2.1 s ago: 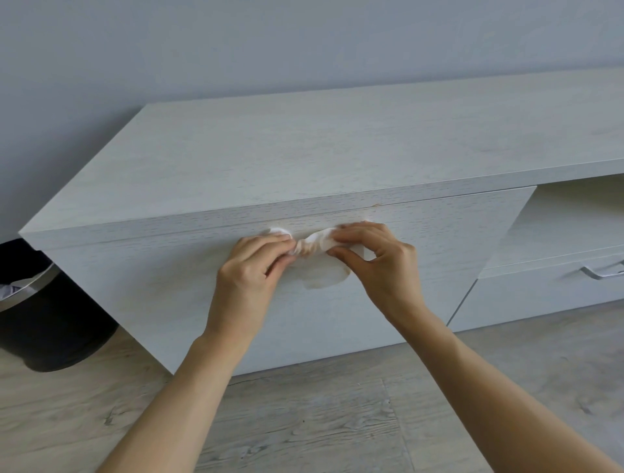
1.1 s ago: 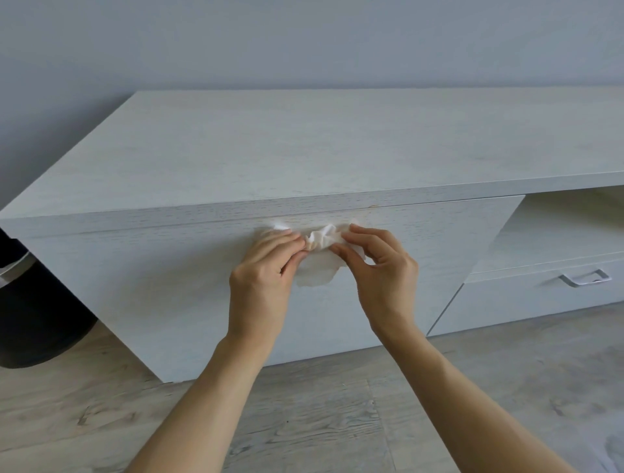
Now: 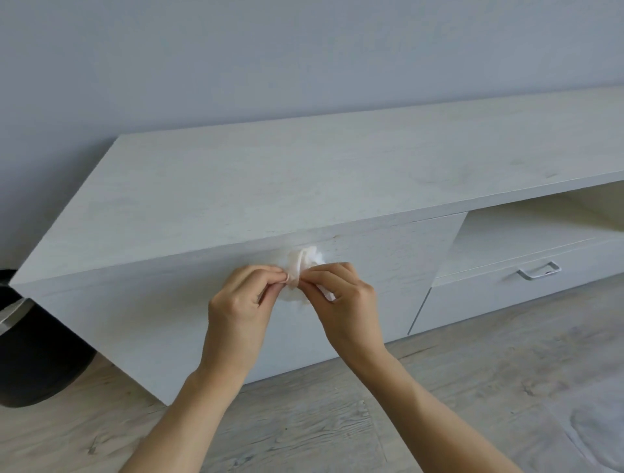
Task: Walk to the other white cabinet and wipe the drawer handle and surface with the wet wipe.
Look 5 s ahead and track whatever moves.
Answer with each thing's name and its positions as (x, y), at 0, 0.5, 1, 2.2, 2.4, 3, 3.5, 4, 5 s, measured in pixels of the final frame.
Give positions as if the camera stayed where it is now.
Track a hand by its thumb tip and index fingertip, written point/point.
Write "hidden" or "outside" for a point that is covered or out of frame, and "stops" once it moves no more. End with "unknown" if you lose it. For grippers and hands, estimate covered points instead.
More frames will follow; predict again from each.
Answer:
white stained wet wipe: (300, 268) outside outside (546, 271) (540, 271) (546, 271) (548, 270) (541, 274) (542, 274)
left hand: (279, 286)/(280, 278) (614, 114)/outside outside (535, 281)/(529, 276) (529, 283)/(524, 267) (544, 275)/(537, 272) (543, 273)/(541, 270) (534, 276)/(530, 266) (530, 282)/(526, 273)
right hand: (301, 283)/(302, 276) outside outside (558, 275)/(551, 264) (546, 273)/(546, 267) (549, 268)/(556, 271) (550, 270)/(560, 271) (539, 274)/(542, 274) (552, 275)/(552, 269)

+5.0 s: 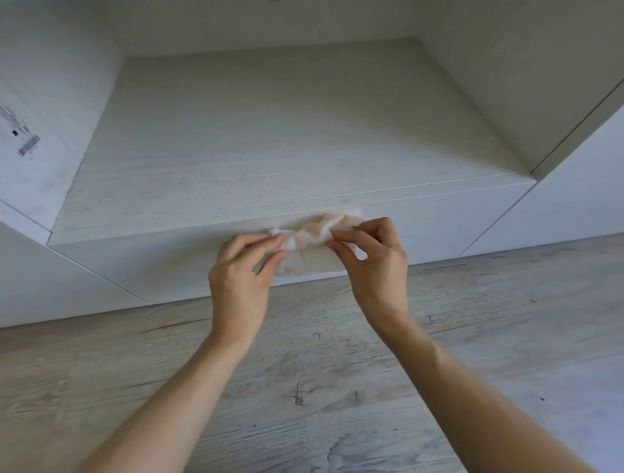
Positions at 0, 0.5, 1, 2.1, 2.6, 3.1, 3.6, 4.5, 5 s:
white stained wet wipe: (311, 238) (319, 238) (299, 242) (296, 243) (356, 228) (300, 265) (374, 265) hidden hidden
left hand: (282, 251)/(278, 234) (296, 248)/(291, 236) (272, 250)/(274, 235) (281, 249)/(281, 245) (317, 258)/(334, 246) (257, 308)/(269, 292) (324, 292)/(327, 275) unknown
right hand: (332, 242)/(336, 232) (341, 240)/(342, 232) (312, 248)/(313, 238) (308, 245)/(308, 241) (377, 236)/(377, 232) (314, 283)/(313, 280) (402, 268)/(406, 264) unknown

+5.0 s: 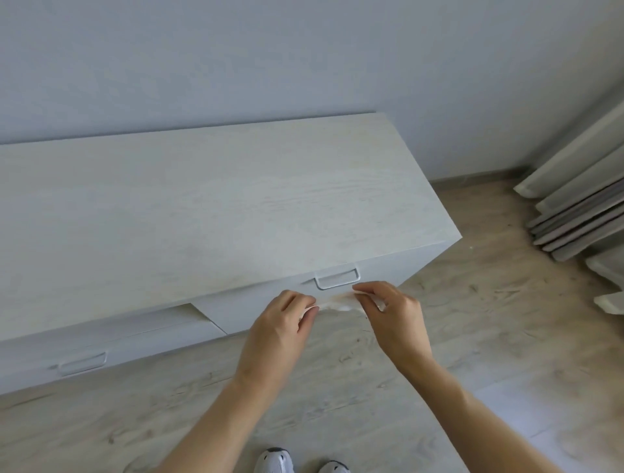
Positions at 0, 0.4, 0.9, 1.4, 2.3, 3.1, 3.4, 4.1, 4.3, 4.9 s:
white stained wet wipe: (337, 301) (345, 283) (336, 286) (340, 284) (336, 285) (346, 278) (336, 283) (337, 284) (320, 286) (345, 280)
left hand: (311, 315)/(310, 311) (328, 295)/(327, 293) (328, 287)/(323, 280) (339, 286)/(338, 283) (333, 287)/(327, 279) (340, 283)/(336, 279) (323, 287)/(321, 278) (331, 286)/(325, 278) (317, 289)/(313, 281) (335, 285)/(335, 280)
right hand: (361, 296)/(354, 290) (367, 280)/(363, 273) (348, 285)/(347, 280) (341, 283)/(344, 278) (338, 285)/(342, 277) (360, 278)/(361, 270) (346, 284)/(349, 274) (344, 288)/(346, 276) (327, 286)/(327, 282) (352, 282)/(352, 273)

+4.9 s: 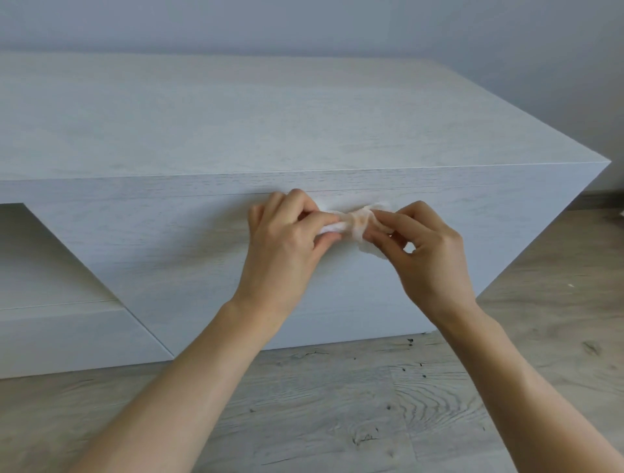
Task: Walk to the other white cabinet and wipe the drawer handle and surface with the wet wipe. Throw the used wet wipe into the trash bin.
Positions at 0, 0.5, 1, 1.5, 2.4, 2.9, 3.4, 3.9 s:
white stained wet wipe: (356, 224) (301, 221) (354, 221) (346, 201) hidden hidden hidden hidden
left hand: (334, 231)/(334, 219) (283, 219)/(285, 216) (331, 226)/(328, 224) (327, 211)/(319, 203) unknown
right hand: (372, 230)/(371, 212) (304, 227)/(307, 224) (374, 228)/(376, 218) (363, 202)/(366, 191) unknown

